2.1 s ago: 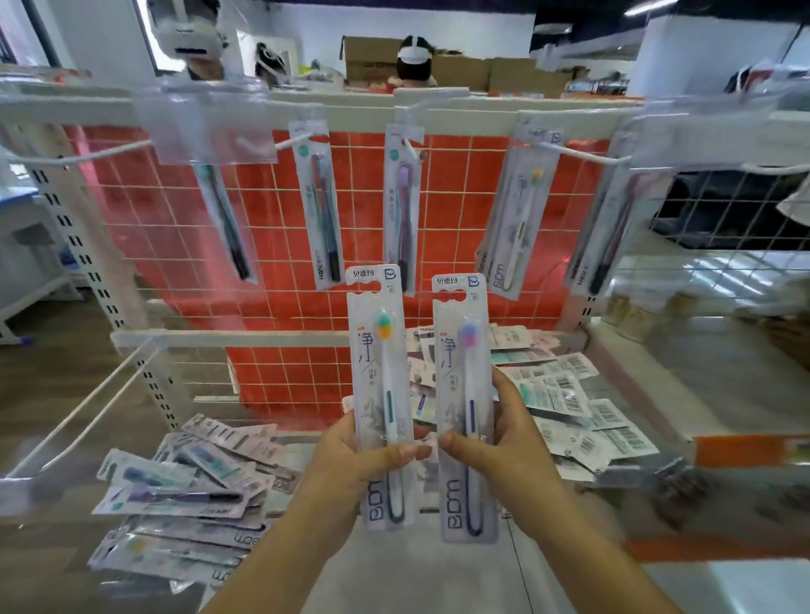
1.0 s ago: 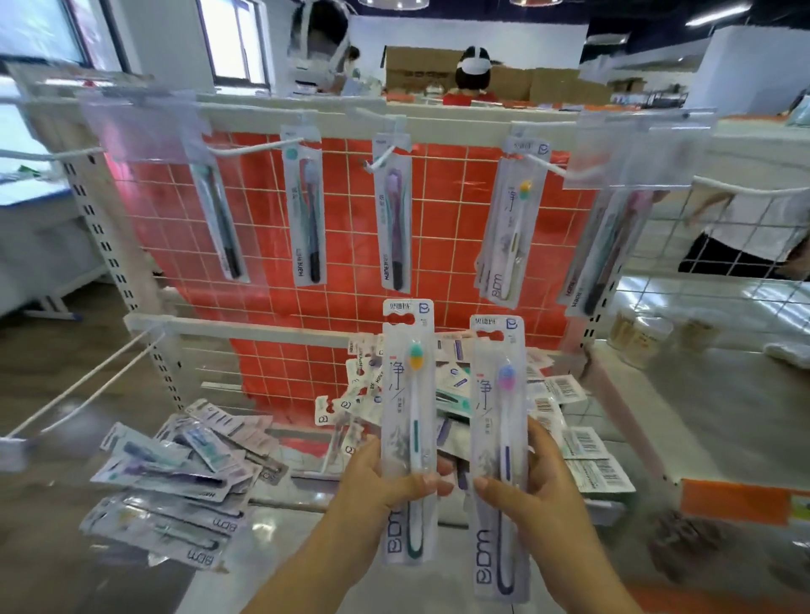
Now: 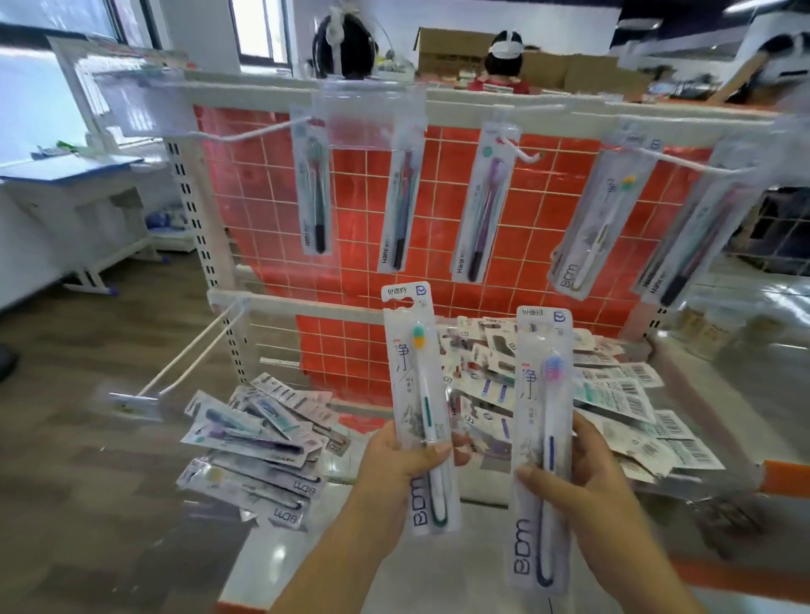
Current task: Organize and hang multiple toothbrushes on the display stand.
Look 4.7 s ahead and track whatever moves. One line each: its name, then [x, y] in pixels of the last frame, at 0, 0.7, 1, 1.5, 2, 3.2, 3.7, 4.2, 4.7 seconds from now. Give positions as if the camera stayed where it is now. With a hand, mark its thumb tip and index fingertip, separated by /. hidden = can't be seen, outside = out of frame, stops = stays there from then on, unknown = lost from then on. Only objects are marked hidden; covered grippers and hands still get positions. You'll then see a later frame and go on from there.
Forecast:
green BDM toothbrush pack: [421, 408] [419, 483] [488, 519] outside outside [517, 544] [530, 532] [546, 533] [552, 520]
blue BDM toothbrush pack: [542, 449] [545, 555] outside outside outside [581, 552] [598, 544] [619, 563] [627, 502]
left hand: [451, 454]/[448, 418] [442, 536]/[445, 485] [527, 598]/[519, 522] outside outside [530, 580]/[525, 556] [544, 573]/[539, 545] [554, 577]/[551, 554] [567, 570]/[558, 536]
right hand: [511, 471]/[536, 403] [510, 567]/[543, 497] outside/[655, 558] outside outside [564, 561]/[586, 533] [575, 555]/[601, 538] [598, 570]/[630, 555] [603, 519]/[629, 488]

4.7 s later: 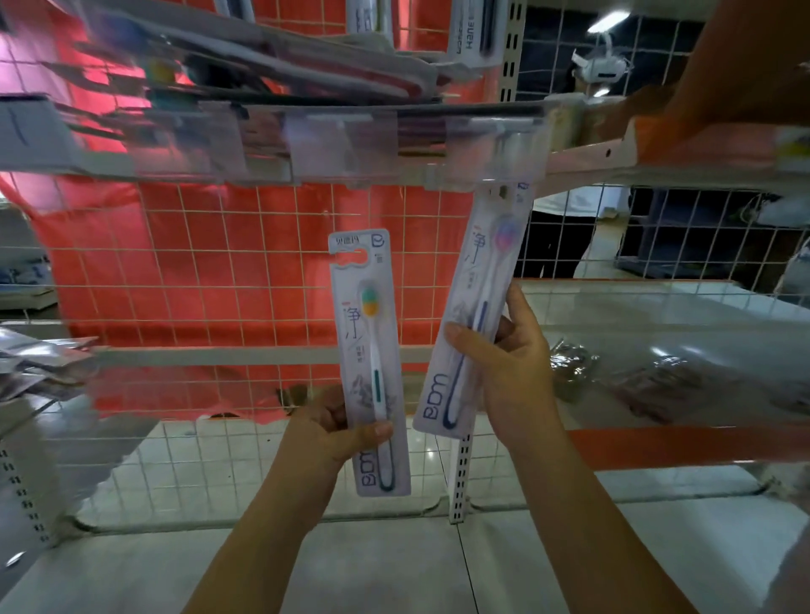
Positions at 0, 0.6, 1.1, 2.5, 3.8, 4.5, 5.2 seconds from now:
green BDM toothbrush pack: [370, 363] [356, 331] [372, 330] [372, 261] hidden hidden hidden
blue BDM toothbrush pack: [476, 291] [439, 263] [434, 255] [433, 246] [433, 246] hidden hidden
teal Hane toothbrush pack: hidden hidden hidden hidden [299, 83] [299, 83] [273, 81]
left hand: [403, 445]/[387, 397] [372, 385]/[376, 358] [389, 391]/[389, 365] [337, 406]/[337, 395] [111, 392]/[169, 297] outside outside/[202, 12]
right hand: [444, 330]/[474, 269] [428, 269]/[462, 235] [425, 281]/[466, 247] [365, 265]/[386, 217] [154, 338]/[150, 321] outside [277, 43]/[321, 57]

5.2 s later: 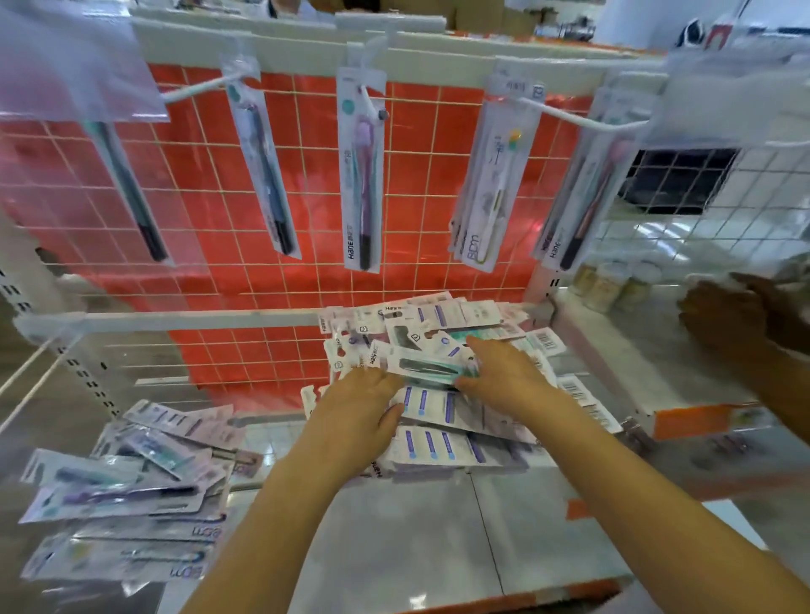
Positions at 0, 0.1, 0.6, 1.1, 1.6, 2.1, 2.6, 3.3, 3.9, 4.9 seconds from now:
red BDM toothbrush pack: [458, 413] [458, 413] [458, 413] [464, 411] [470, 413] [503, 351] [482, 370] [422, 394] [211, 409] outside
teal Hane toothbrush pack: [437, 368] [436, 368] [434, 363] [433, 359] [432, 351] [496, 284] [533, 308] [528, 378] [350, 404] outside
left hand: [405, 391]/[409, 362] [406, 389]/[410, 363] [412, 399]/[406, 388] [415, 400]/[412, 377] [425, 393]/[415, 373] [500, 336]/[470, 300] [509, 384]/[468, 315] [464, 416]/[400, 356] [261, 418]/[217, 367] [0, 474]/outside
right hand: [454, 375]/[464, 338] [447, 383]/[456, 333] [448, 382]/[443, 321] [442, 375]/[429, 331] [450, 369]/[431, 337] [469, 309]/[463, 298] [505, 324]/[473, 301] [493, 377]/[485, 349] [340, 396]/[326, 368] outside

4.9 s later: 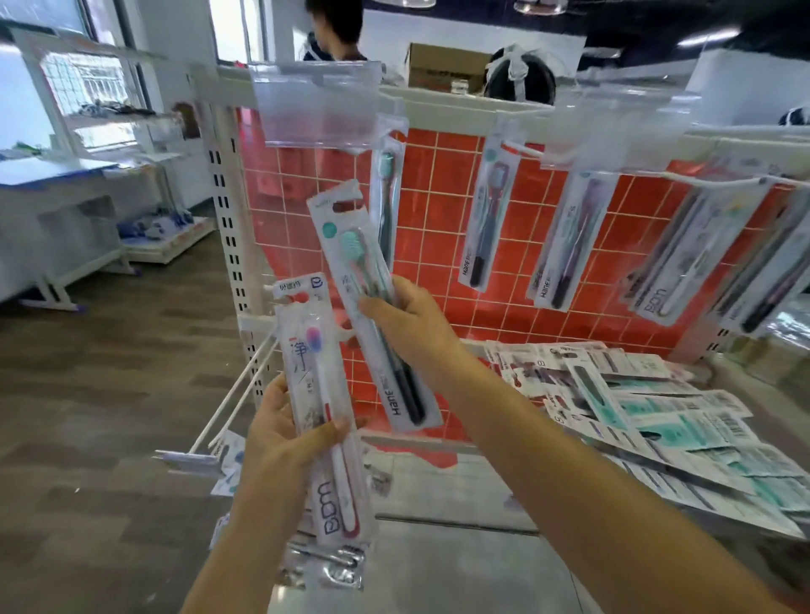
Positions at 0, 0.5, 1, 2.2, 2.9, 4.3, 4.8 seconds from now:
red BDM toothbrush pack: [324, 411] [314, 408] [318, 408] [379, 389] [450, 392] [651, 446] [792, 545]
teal Hane toothbrush pack: [375, 308] [373, 250] [386, 216] stops
left hand: [361, 430]/[328, 372] [340, 423]/[316, 365] [345, 423]/[322, 375] [411, 413]/[383, 355] [474, 416]/[446, 359] [533, 451]/[535, 424] [639, 548]/[626, 506]
right hand: [358, 296]/[350, 294] [361, 237]/[358, 236] [377, 186]/[382, 217] [407, 363]/[395, 371] [428, 460]/[454, 383] [610, 509]/[662, 440] outside

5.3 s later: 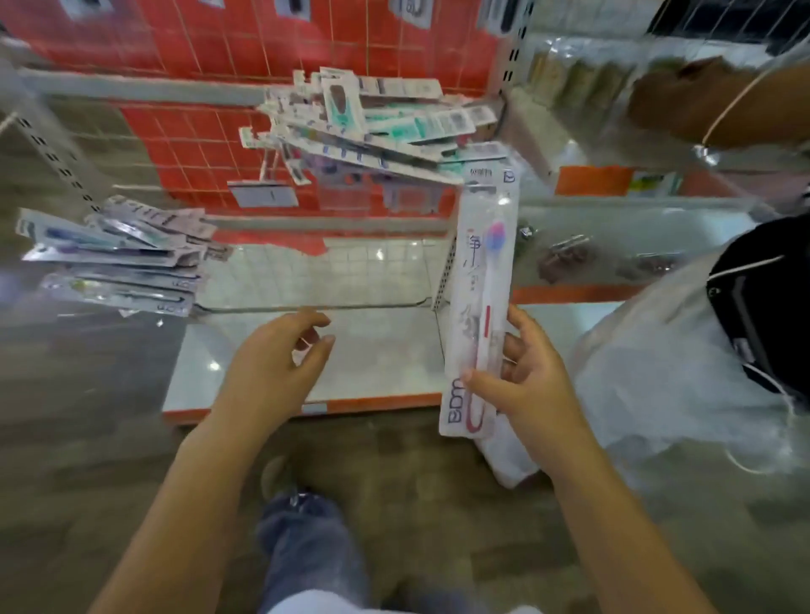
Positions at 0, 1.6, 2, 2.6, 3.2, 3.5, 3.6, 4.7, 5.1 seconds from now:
red BDM toothbrush pack: [481, 301] [396, 274] [365, 263] [372, 225] [355, 183] [361, 162] [362, 158] [349, 200] hidden
left hand: [331, 334]/[331, 314] [359, 286]/[368, 278] [325, 294]/[335, 281] [309, 283]/[306, 289] [318, 243]/[327, 230] [319, 243]/[325, 242] [318, 240]/[321, 244] [321, 299]/[322, 295] [295, 185]/[307, 185]
right hand: [458, 371]/[482, 304] [394, 306]/[399, 279] [362, 297]/[366, 273] [351, 269]/[368, 224] [338, 219]/[359, 189] [350, 197]/[368, 169] [349, 193]/[367, 168] [362, 302]/[361, 293] [368, 196]/[356, 190]

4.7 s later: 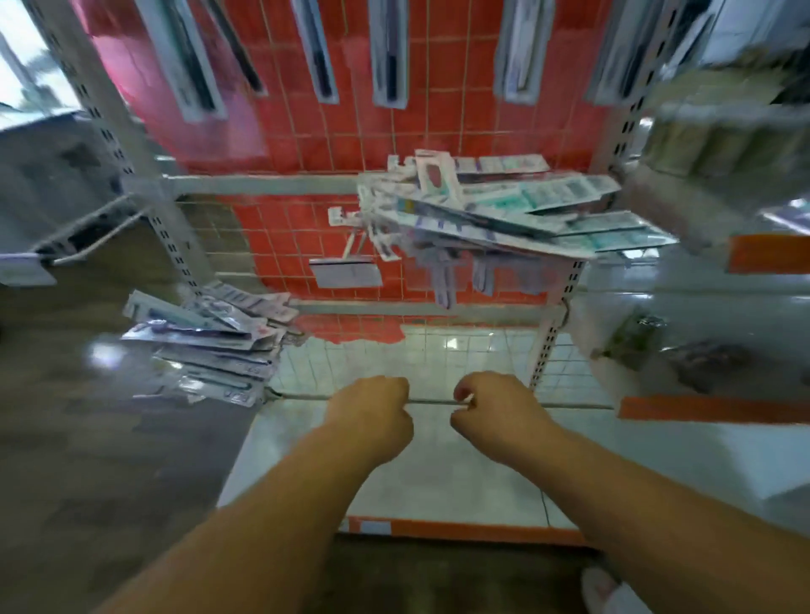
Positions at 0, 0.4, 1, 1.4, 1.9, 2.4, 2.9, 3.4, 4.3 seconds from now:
second green BDM toothbrush pack: [471, 216] [471, 216] [471, 216] [471, 216] [428, 228] [432, 225] [435, 204] [427, 103] [405, 101]
second red BDM toothbrush pack: [475, 235] [475, 235] [475, 235] [475, 235] [430, 235] [439, 219] [448, 201] [469, 69] [483, 58]
left hand: [401, 401]/[402, 395] [385, 254]/[399, 255] [333, 189]/[348, 191] [348, 168]/[357, 173] [322, 183]/[332, 185] [338, 184]/[352, 183] [344, 182]/[357, 184] [413, 107]/[406, 116] [386, 141]/[398, 126]
right hand: [455, 410]/[452, 396] [481, 267]/[463, 260] [459, 215]/[469, 144] [453, 259]/[470, 174] [478, 236]/[467, 218] [478, 225]/[477, 211] [493, 207]/[491, 195] [445, 72]/[439, 48] [484, 19]/[467, 31]

